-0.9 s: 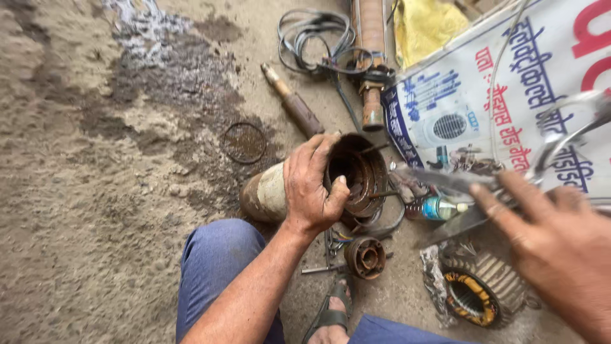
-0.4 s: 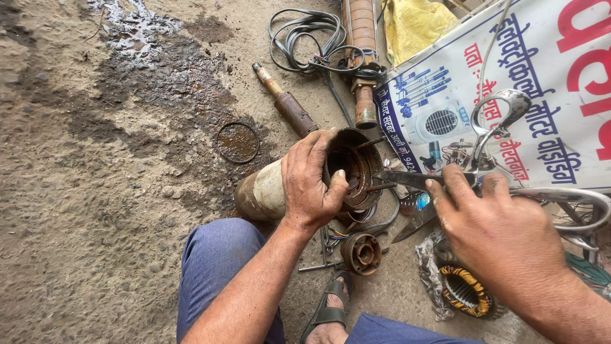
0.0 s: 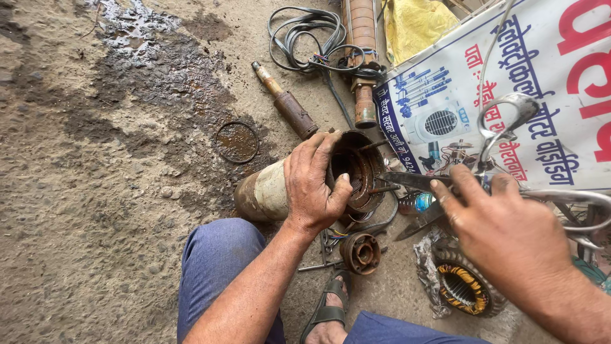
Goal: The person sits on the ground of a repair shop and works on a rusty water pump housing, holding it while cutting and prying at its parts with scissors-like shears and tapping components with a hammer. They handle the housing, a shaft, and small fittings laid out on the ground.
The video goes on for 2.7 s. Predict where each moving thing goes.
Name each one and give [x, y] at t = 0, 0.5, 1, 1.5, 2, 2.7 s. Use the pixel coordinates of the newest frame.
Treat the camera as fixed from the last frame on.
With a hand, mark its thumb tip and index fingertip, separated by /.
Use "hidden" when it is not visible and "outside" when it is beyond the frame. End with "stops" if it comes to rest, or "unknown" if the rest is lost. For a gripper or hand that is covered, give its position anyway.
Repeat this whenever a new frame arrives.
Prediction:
large metal shears: [475, 187] [473, 192] [463, 194] [477, 199] [479, 210] [374, 284]
right hand: [467, 218]/[444, 183] [468, 222]/[446, 187] [451, 216]/[438, 186] [458, 233]/[441, 191] [479, 247]/[450, 200] [382, 294]/[370, 272]

